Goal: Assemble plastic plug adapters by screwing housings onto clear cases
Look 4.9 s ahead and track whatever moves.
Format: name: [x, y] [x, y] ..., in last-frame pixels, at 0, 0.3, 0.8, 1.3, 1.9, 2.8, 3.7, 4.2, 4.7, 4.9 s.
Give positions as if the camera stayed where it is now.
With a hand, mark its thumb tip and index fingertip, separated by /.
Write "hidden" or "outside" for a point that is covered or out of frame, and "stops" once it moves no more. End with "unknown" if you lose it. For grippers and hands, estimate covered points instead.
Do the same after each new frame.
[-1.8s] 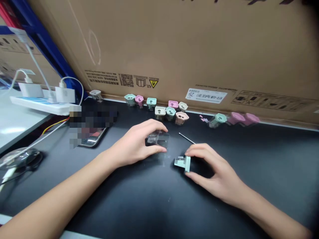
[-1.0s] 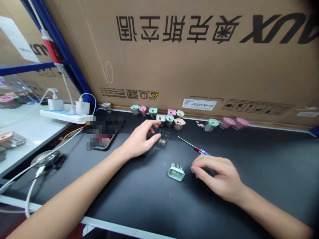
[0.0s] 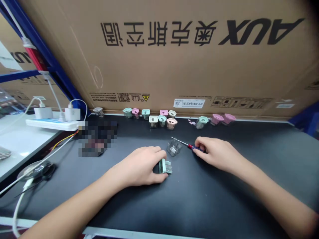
mint green square housing: [165, 167] [166, 157] [165, 156] [165, 155] [165, 156] [171, 162] [172, 138] [180, 137] [175, 139] [175, 141]
purple and red screwdriver: [190, 147] [208, 129] [206, 148] [205, 148] [200, 150] [204, 155] [204, 137] stops
small clear and metal insert: [169, 167] [170, 158] [171, 157] [171, 157] [170, 158] hidden hidden hidden hidden hidden
left hand: [165, 176]/[164, 165] [165, 166]/[168, 155] [168, 165]/[168, 155] [168, 164]/[167, 156] [166, 164]/[167, 156] [169, 169]/[171, 158] [169, 143]/[170, 131] [176, 143]/[177, 130] [175, 145]/[176, 130] [175, 147]/[177, 132]
right hand: [196, 150]/[198, 150] [212, 130]/[214, 127] [214, 148]/[212, 143] [212, 148]/[212, 142] [208, 151]/[205, 146] [205, 152]/[206, 150] [209, 137]/[206, 132] [207, 141]/[210, 130] [204, 139]/[205, 129] [205, 138]/[206, 129]

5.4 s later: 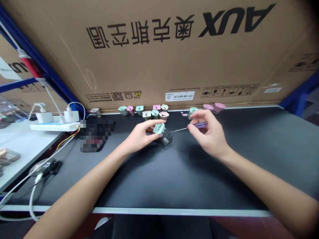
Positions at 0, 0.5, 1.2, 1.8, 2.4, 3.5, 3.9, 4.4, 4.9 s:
right hand: [189, 127]/[192, 119] [187, 129]/[189, 122] [187, 130]/[188, 123] [185, 130]/[186, 127] [189, 129]/[188, 125] [188, 129]/[189, 125] [186, 130]/[187, 122] stops

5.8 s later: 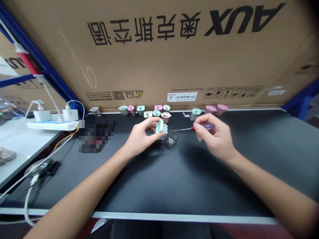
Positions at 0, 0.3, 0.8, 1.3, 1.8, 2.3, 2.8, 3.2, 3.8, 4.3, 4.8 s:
mint green square housing: [161, 127] [157, 128] [146, 134] [160, 149] [163, 153] [162, 153] [160, 153] [145, 131] [150, 133] [151, 134] [158, 134]
clear plastic case: [170, 139] [170, 139] [170, 139] [170, 139] [170, 139] [170, 139] [170, 139] [170, 139] [170, 139] [165, 141] [164, 143]
purple and red screwdriver: [193, 129] [182, 133] [174, 147] [170, 147] stops
small clear and metal insert: [165, 128] [160, 128] [149, 133] [164, 149] [167, 153] [169, 154] [170, 154] [176, 131] hidden hidden hidden
left hand: [165, 134]/[163, 122] [161, 135]/[158, 124] [150, 141]/[146, 132] [164, 160]/[163, 145] [167, 167]/[165, 150] [163, 163]/[163, 152] [159, 162]/[162, 152] [145, 136]/[143, 129] [153, 142]/[148, 127] [155, 142]/[154, 125] [165, 142]/[157, 131]
right hand: [194, 125]/[197, 129] [184, 134]/[183, 134] [179, 148]/[171, 145] [171, 160]/[167, 144] [173, 160]/[168, 151] [176, 159]/[172, 153] [177, 158]/[173, 153] [181, 136]/[181, 131] [179, 134]/[176, 126] [173, 147]/[168, 139] [172, 146]/[168, 140]

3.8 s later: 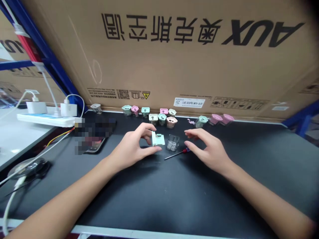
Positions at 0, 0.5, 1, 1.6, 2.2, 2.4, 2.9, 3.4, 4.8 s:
mint green square housing: [158, 139] [158, 140] [165, 141] [167, 141] [166, 143] [166, 143] [174, 152] [174, 152] [187, 117]
clear plastic case: [173, 143] [170, 148] [170, 150] [169, 150] [167, 152] [166, 154] [166, 155] [166, 156] [185, 122]
left hand: [161, 149]/[156, 132] [163, 150]/[162, 130] [174, 151]/[165, 138] [173, 151]/[167, 137] [174, 152]/[168, 141] [174, 153]/[168, 141] [170, 164]/[176, 140] [171, 165]/[175, 138] [156, 124]/[159, 112]
right hand: [187, 143]/[185, 134] [181, 156]/[176, 146] [180, 155]/[176, 149] [179, 154]/[176, 148] [178, 157]/[173, 147] [177, 157]/[172, 142] [179, 160]/[171, 150] [182, 160]/[172, 155] [192, 141]/[188, 137]

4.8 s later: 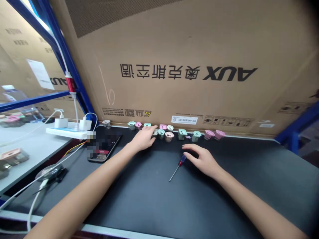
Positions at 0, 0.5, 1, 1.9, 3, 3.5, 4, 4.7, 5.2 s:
purple and red screwdriver: [180, 163] [180, 163] [180, 163] [180, 163] [180, 163] [180, 163] [180, 163] [181, 161] [188, 151]
beige square housing: [155, 132] [168, 163] [172, 175] [173, 168] [167, 188] [164, 184] [161, 181] [159, 171] [157, 168]
smoky clear plastic case: hidden [167, 174] [167, 188] [165, 169] [156, 153] [153, 151] [156, 155] [159, 163] [159, 163]
left hand: [156, 138]/[158, 128] [168, 174]/[169, 144] [168, 175]/[171, 151] [169, 181]/[171, 165] [156, 156]/[154, 154] [151, 153]/[153, 151] [157, 159]/[159, 156] [159, 174]/[160, 171] [161, 176]/[163, 163]
right hand: [186, 153]/[183, 150] [178, 178]/[172, 154] [174, 187]/[166, 171] [173, 180]/[172, 163] [168, 204]/[172, 192] unknown

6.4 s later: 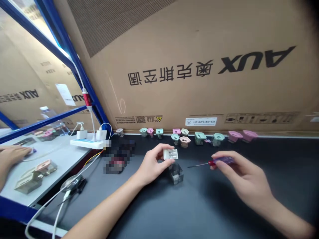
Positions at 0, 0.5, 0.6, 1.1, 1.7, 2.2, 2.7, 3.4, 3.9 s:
purple and red screwdriver: [212, 163] [212, 161] [211, 162] [208, 163] [207, 163] [208, 163] [208, 164] [206, 165] [210, 169]
beige square housing: [170, 155] [170, 155] [171, 157] [172, 160] [172, 160] [171, 159] [172, 161] [170, 162] [174, 167]
left hand: [175, 161]/[174, 150] [171, 161]/[172, 149] [171, 163]/[174, 151] [172, 168]/[176, 155] [171, 168]/[176, 155] [171, 167]/[175, 154] [172, 168]/[177, 156] [170, 169]/[174, 157] [170, 173]/[178, 162]
right hand: [216, 161]/[214, 159] [219, 163]/[217, 158] [219, 164]/[216, 159] [215, 167]/[211, 162] [213, 167]/[210, 161] [215, 168]/[212, 162] [215, 168]/[212, 162] [210, 170]/[208, 166] [216, 171]/[211, 168]

